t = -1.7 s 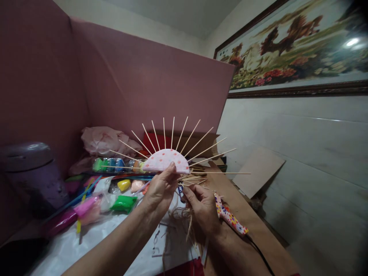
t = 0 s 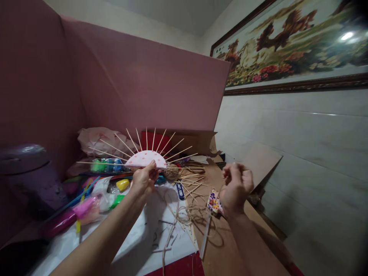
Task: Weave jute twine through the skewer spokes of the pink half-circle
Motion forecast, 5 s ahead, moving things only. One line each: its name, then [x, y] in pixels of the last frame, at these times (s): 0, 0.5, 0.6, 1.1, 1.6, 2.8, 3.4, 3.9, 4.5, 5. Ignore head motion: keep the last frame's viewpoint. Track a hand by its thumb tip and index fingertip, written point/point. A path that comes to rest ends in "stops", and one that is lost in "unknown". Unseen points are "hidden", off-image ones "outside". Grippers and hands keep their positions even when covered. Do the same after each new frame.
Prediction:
pink half-circle with skewer spokes: [146, 159] [153, 169] [151, 171] [143, 183] stops
jute twine: [194, 209] [182, 212] [181, 211] [181, 210] [181, 211] stops
left hand: [157, 162]/[155, 163] [169, 174]/[166, 180] [178, 176]/[173, 184] [188, 181]/[185, 185] [186, 180]/[182, 187] [186, 181]/[184, 182] [186, 184]/[185, 188] stops
right hand: [233, 164]/[233, 167] [182, 185]/[185, 178] [182, 186]/[185, 178] [186, 186]/[186, 179] [185, 186]/[182, 186] [188, 183]/[186, 182] [188, 186]/[186, 187] [188, 184]/[187, 185] [187, 186]/[185, 187] [188, 187]/[185, 188]

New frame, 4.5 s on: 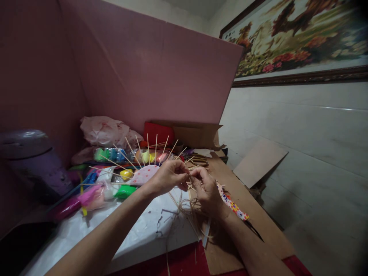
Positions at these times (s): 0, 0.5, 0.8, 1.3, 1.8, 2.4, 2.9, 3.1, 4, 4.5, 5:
left hand: [191, 176]/[189, 176] [190, 178]/[188, 177] [191, 179]/[188, 179] [196, 180]/[189, 180] [194, 178]/[187, 180] [187, 182]/[186, 182] [192, 181]/[187, 181] [193, 181]/[188, 182] [191, 178]/[185, 179] [185, 181]/[185, 179] [185, 182]/[185, 180]

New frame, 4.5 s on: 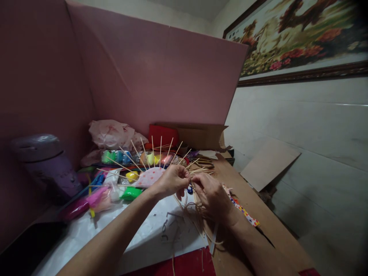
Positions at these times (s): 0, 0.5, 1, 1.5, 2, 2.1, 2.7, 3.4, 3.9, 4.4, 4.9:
left hand: [191, 183]/[190, 182] [191, 184]/[191, 183] [191, 179]/[188, 179] [196, 180]/[190, 182] [194, 183]/[190, 183] [191, 180]/[187, 181] [192, 183]/[189, 182] [199, 182]/[190, 183] [194, 185]/[191, 183] [192, 181]/[189, 181] [194, 181]/[191, 182]

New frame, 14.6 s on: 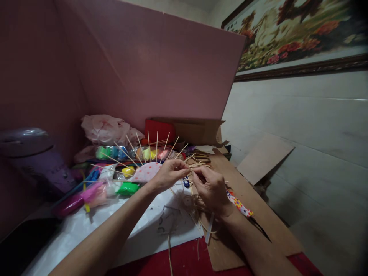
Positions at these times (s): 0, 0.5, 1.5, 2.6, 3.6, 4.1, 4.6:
left hand: [193, 171]/[189, 173] [195, 171]/[189, 173] [191, 173]/[188, 172] [190, 172]/[186, 171] [188, 171]/[186, 172] [188, 169]/[193, 168] [179, 163]/[181, 165]

